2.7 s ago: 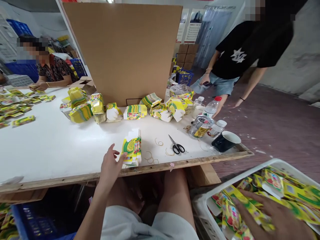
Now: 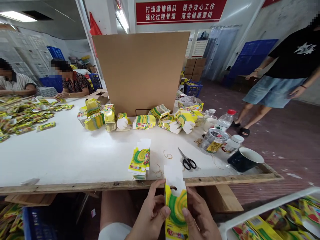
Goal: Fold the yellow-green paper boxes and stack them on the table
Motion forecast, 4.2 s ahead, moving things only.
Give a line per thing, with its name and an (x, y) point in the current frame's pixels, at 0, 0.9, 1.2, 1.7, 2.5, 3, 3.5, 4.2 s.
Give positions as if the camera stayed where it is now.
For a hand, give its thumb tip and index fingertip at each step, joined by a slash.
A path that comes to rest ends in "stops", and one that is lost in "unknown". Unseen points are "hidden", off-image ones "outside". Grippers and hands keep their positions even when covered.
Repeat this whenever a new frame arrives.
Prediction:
yellow-green paper box: (176, 209) (176, 217) (175, 219) (179, 221) hidden hidden hidden hidden
yellow-green paper box: (139, 159) (139, 159) (139, 159) (139, 159) (157, 177) (169, 222) (170, 207) (177, 226)
left hand: (170, 206)/(165, 180) (177, 215)/(175, 193) (175, 214)/(173, 190) (182, 216)/(177, 193) (145, 181)/(147, 177) (170, 212)/(181, 214) (167, 200)/(162, 180) (175, 221)/(171, 190)
right hand: (184, 207)/(183, 189) (188, 208)/(182, 196) (180, 205)/(178, 192) (183, 203)/(178, 191) (176, 202)/(176, 184) (174, 204)/(174, 195) (178, 201)/(178, 190) (189, 202)/(182, 190)

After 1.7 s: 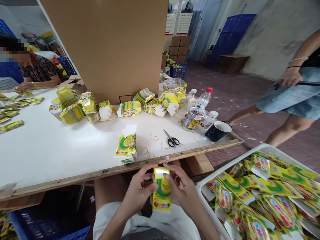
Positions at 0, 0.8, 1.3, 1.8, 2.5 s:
yellow-green paper box: (126, 144) (141, 159) (153, 192) (155, 181) (160, 194)
left hand: (163, 185)/(160, 168) (129, 164)/(131, 160) (151, 185)/(163, 184) (150, 175)/(146, 160) (157, 190)/(155, 166)
right hand: (165, 175)/(161, 167) (158, 175)/(157, 161) (156, 178)/(157, 171) (160, 174)/(161, 166) (169, 173)/(164, 165)

